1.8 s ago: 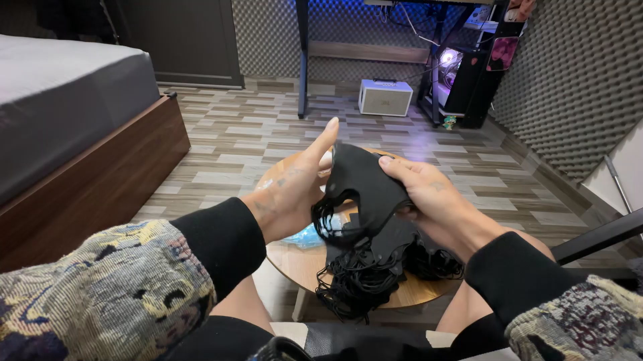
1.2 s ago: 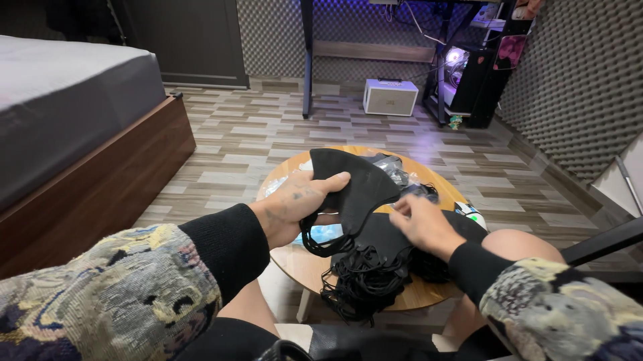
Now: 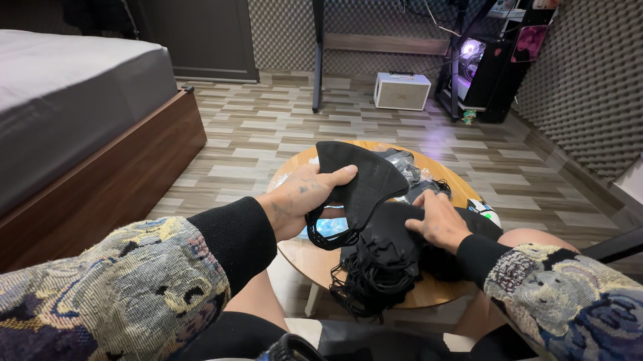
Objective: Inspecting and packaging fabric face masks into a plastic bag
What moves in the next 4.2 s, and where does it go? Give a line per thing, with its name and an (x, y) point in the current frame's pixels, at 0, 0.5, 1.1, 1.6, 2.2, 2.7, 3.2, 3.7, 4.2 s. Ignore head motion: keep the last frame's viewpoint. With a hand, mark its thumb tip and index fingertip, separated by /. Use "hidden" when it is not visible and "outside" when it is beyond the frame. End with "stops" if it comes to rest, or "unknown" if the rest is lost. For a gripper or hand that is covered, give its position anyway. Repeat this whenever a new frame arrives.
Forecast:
stack of black face masks: (363, 180) (361, 180) (345, 180) (358, 188) (373, 184) (376, 179) (375, 177) (364, 180) (366, 177)
black fabric face mask: (393, 226) (399, 220) (420, 181) (368, 179) hidden hidden hidden hidden hidden
left hand: (361, 164)/(357, 179) (359, 166)/(354, 179) (338, 170)/(343, 179) (364, 177)/(362, 181) (372, 154)/(373, 175) (345, 126)/(350, 126) (337, 111)/(359, 139) (361, 167)/(359, 181) (363, 166)/(358, 180)
right hand: (406, 225)/(417, 207) (421, 204)/(419, 202) (432, 167)/(429, 178) (378, 163)/(386, 162) (385, 149)/(383, 158) (387, 156)/(374, 161) (385, 155)/(371, 150) (406, 195)/(413, 187) (408, 232)/(417, 215)

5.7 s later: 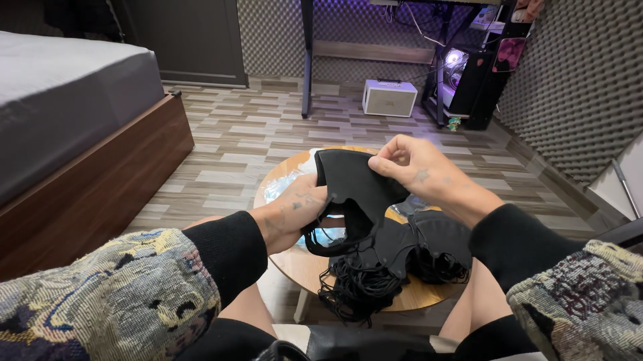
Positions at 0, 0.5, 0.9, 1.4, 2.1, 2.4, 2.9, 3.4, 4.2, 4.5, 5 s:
stack of black face masks: (351, 192) (362, 190) (369, 184) (366, 186) (347, 188) (347, 186) (339, 186) (319, 176) (351, 195) (359, 191) (367, 192)
black fabric face mask: (386, 242) (386, 242) (386, 242) (386, 242) (386, 242) (386, 242) (391, 217) (390, 207) (364, 191) hidden hidden
left hand: (368, 179)/(363, 191) (356, 163)/(362, 187) (334, 139)/(339, 140) (338, 129)/(355, 149) (340, 175)/(338, 182) (341, 174)/(340, 184) (336, 174)/(331, 180) (333, 176)/(331, 186) (358, 150)/(363, 189) (354, 161)/(357, 185) (339, 144)/(344, 148)
right hand: (369, 165)/(376, 164) (374, 160)/(369, 166) (377, 159)/(369, 168) (373, 161)/(363, 168) (391, 240)/(399, 223) (391, 240)/(402, 220) (406, 200)/(410, 191) (391, 173)/(388, 184) (371, 171)/(380, 167) (368, 169)/(370, 164) (377, 168)/(373, 185)

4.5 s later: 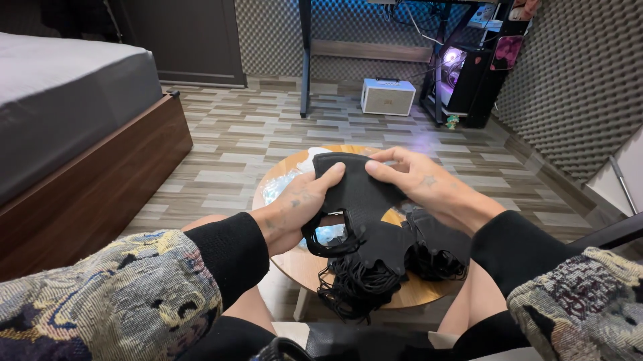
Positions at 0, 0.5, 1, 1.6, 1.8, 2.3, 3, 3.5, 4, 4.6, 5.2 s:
stack of black face masks: (357, 189) (365, 190) (364, 188) (352, 187) (349, 185) (346, 184) (345, 183) (345, 180) (317, 172) (345, 185) (363, 188)
black fabric face mask: (383, 242) (383, 242) (383, 242) (383, 242) (383, 242) (383, 242) (388, 219) (405, 189) hidden (347, 186) hidden
left hand: (351, 158)/(355, 183) (336, 142)/(341, 146) (334, 140)/(343, 145) (346, 177)/(344, 190) (342, 173)/(342, 186) (340, 173)/(341, 186) (340, 172)/(338, 182) (341, 171)/(336, 181) (328, 175)/(329, 181) (360, 175)/(359, 185) (364, 167)/(366, 184)
right hand: (365, 166)/(368, 162) (375, 166)/(370, 183) (373, 164)/(373, 186) (392, 175)/(391, 201) (385, 232)/(393, 220) (386, 243)/(399, 221) (406, 207)/(403, 202) (425, 179)/(423, 169) (408, 159)/(395, 160) (367, 161)/(376, 164) (368, 155)/(364, 168)

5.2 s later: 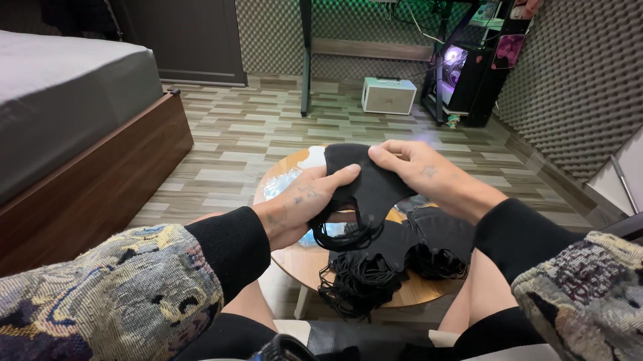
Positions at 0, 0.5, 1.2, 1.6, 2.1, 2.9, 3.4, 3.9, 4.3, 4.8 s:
stack of black face masks: (367, 185) (368, 181) (352, 182) (346, 179) (344, 178) (331, 178) (337, 185) (355, 187) (367, 181) (370, 175)
black fabric face mask: (387, 242) (387, 242) (387, 242) (387, 242) (381, 224) hidden (351, 186) (351, 183) hidden hidden
left hand: (368, 163)/(370, 181) (341, 137)/(346, 137) (349, 174)/(344, 187) (340, 171)/(333, 182) (340, 171)/(330, 184) (323, 174)/(325, 166) (354, 177)/(349, 185) (360, 147)/(363, 177) (364, 153)/(366, 173) (345, 127)/(348, 127)
right hand: (371, 152)/(367, 165) (373, 158)/(371, 179) (398, 163)/(388, 181) (392, 244)/(402, 222) (400, 218)/(405, 215) (427, 175)/(424, 193) (375, 162)/(381, 161) (376, 160)/(383, 160) (377, 152)/(377, 167) (377, 151)/(381, 178)

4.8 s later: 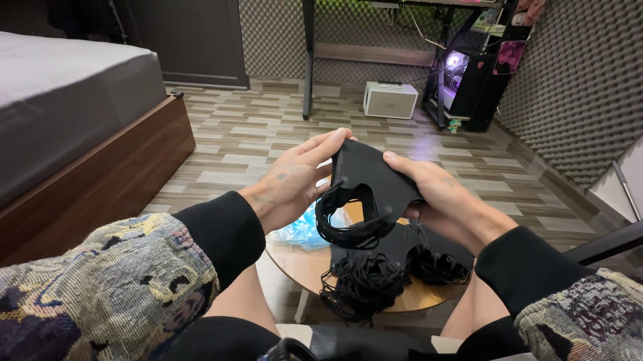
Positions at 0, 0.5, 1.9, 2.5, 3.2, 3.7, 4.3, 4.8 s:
stack of black face masks: (374, 180) (378, 184) (423, 206) (427, 209) (431, 211) (432, 211) (434, 201) (429, 182)
clear plastic bag with blue print: hidden hidden (303, 205) (303, 205) (303, 207) (303, 208) (315, 178) (327, 116)
left hand: (349, 133)/(352, 132) (377, 171)/(374, 184) (298, 222)/(282, 216) (291, 218)/(274, 224) (283, 215)/(269, 216) (277, 212)/(273, 211) (313, 159)/(310, 156) (316, 123)/(310, 105)
right hand: (380, 157)/(384, 184) (387, 153)/(383, 160) (428, 191)/(425, 203) (431, 193)/(426, 207) (437, 194)/(433, 206) (440, 199)/(437, 212) (440, 186)/(436, 201) (437, 162)/(431, 179)

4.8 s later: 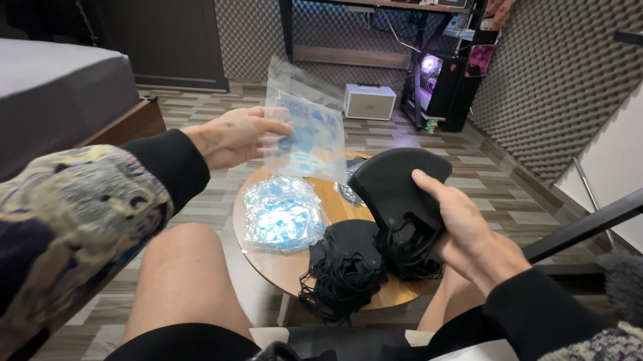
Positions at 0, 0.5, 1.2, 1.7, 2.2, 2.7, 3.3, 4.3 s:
stack of black face masks: (398, 187) (377, 180) (371, 189) (409, 133) (398, 154) (389, 163) (365, 207) (371, 182)
clear plastic bag with blue print: (305, 125) (315, 135) (318, 145) (312, 183) (319, 197) (318, 197) (323, 213) (348, 179)
left hand: (295, 131)/(289, 114) (306, 124)/(316, 130) (303, 120)/(301, 128) (328, 153)/(322, 151) (334, 169)/(327, 168) (347, 165)/(343, 165) (353, 191)/(354, 180) (324, 114)/(291, 97)
right hand: (404, 169)/(401, 184) (381, 163)/(380, 179) (379, 176)/(372, 183) (418, 119)/(417, 123) (396, 137)/(391, 140) (385, 153)/(381, 163) (360, 197)/(362, 203) (391, 173)/(384, 179)

